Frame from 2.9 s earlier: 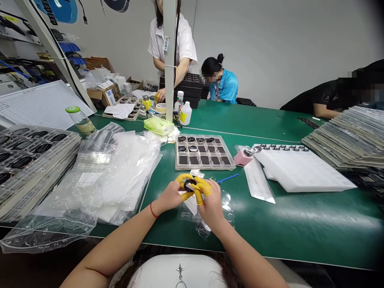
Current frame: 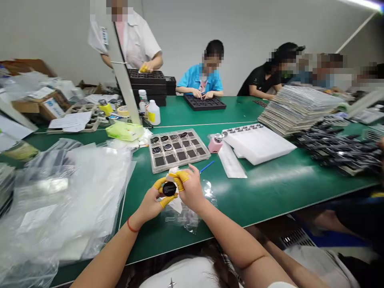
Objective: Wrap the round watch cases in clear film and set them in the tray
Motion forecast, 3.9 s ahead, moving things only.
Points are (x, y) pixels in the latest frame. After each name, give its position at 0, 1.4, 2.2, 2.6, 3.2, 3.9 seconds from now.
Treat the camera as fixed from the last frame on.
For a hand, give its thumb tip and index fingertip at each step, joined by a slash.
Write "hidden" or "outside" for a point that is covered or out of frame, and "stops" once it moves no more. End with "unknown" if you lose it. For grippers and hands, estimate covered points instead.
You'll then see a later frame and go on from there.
round watch case with black face: (169, 189) (167, 186) (170, 186) (172, 180) (191, 132) hidden
white scraper card with yellow edge: hidden (178, 183) (216, 182) stops
left hand: (174, 195)/(172, 180) (173, 194)/(170, 180) (175, 194)/(172, 180) (174, 192)/(172, 176) (168, 186)/(167, 171) (169, 185)/(171, 186)
right hand: (179, 181)/(172, 178) (182, 185)/(176, 184) (219, 177)/(216, 175) (174, 177)/(171, 168) (189, 130)/(190, 129) (181, 134)/(181, 133)

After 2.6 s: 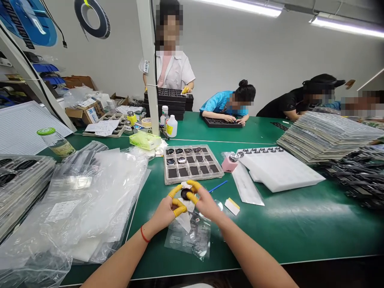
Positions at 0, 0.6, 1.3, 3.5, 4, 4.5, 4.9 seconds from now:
round watch case with black face: (185, 194) (206, 148) hidden hidden hidden hidden hidden
round rose-gold watch case with black face: hidden hidden hidden (194, 178) (194, 178) (187, 174) (188, 182)
clear compartment tray with black pads: (192, 163) (192, 163) (192, 163) outside outside stops
left hand: (187, 207)/(186, 190) (182, 199)/(181, 184) (183, 199)/(184, 200) outside outside (118, 217)/(118, 211) (188, 201)/(186, 193)
right hand: (188, 191)/(186, 181) (204, 146)/(205, 144) (197, 148)/(196, 147) unknown

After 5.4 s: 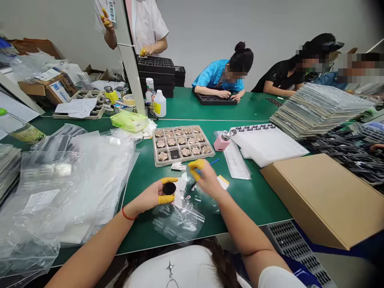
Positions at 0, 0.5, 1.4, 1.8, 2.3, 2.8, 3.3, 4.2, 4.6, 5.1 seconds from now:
round rose-gold watch case with black face: (169, 189) (158, 185) (163, 180) (161, 180) (160, 180) (163, 180) (160, 177) (165, 182) stops
left hand: (174, 199)/(178, 181) (164, 195)/(169, 177) (172, 187)/(168, 173) (171, 190)/(169, 176) (169, 188)/(168, 174) (170, 186)/(165, 173) (167, 183)/(163, 170) (172, 190)/(170, 175) stops
right hand: (193, 174)/(187, 173) (177, 182)/(179, 180) (222, 136)/(220, 136) (163, 186)/(160, 188) (162, 184)/(157, 185) (177, 170)/(175, 169) (173, 177)/(171, 178) stops

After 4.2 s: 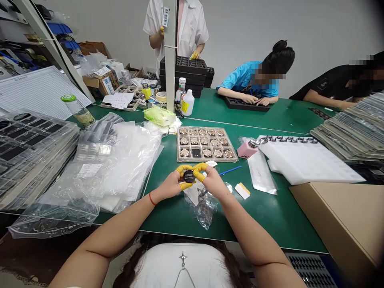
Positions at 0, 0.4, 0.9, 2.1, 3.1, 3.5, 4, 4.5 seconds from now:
white scraper card with yellow edge: (242, 190) (242, 190) (242, 190) (228, 182) (196, 186) (199, 181) (228, 182) (228, 182)
right hand: (195, 172)/(194, 174) (195, 174)/(193, 174) (196, 174)/(194, 175) (226, 179)/(226, 177) (203, 186)/(196, 187) (209, 185)/(203, 183) (202, 182)/(199, 175) (189, 189)/(192, 186)

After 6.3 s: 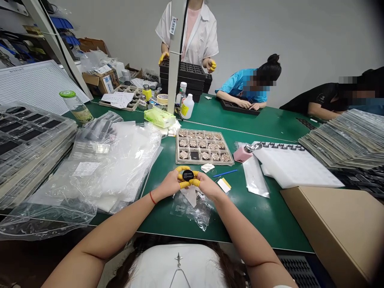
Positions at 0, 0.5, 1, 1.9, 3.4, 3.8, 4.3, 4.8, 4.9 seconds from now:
round rose-gold watch case with black face: (188, 175) (188, 176) (199, 153) (195, 155) stops
round rose-gold watch case with black face: (184, 155) (184, 155) (184, 155) (188, 154) (186, 177) (187, 176) (183, 173) stops
left hand: (193, 184)/(190, 170) (193, 184)/(190, 171) (193, 181)/(191, 170) (191, 174)/(187, 170) (191, 188)/(190, 173) stops
right hand: (187, 181)/(182, 178) (189, 183)/(185, 179) (197, 154)/(197, 154) (188, 161)/(187, 160) (197, 175)/(196, 176) (208, 166)/(206, 165) (185, 179)/(181, 176) (187, 181)/(178, 180) (190, 182)/(180, 184)

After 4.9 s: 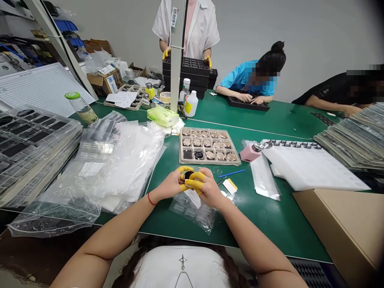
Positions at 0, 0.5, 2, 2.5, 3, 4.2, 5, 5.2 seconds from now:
round rose-gold watch case with black face: (188, 175) (189, 178) hidden hidden (175, 165) (176, 162) (182, 164) (186, 167)
small white wiping cloth: hidden (197, 181) hidden (209, 168) stops
clear plastic bag of white sheets: hidden hidden hidden hidden (260, 76) (215, 107) (228, 80) (228, 80)
right hand: (193, 184)/(183, 186) (199, 172)/(190, 169) outside unknown

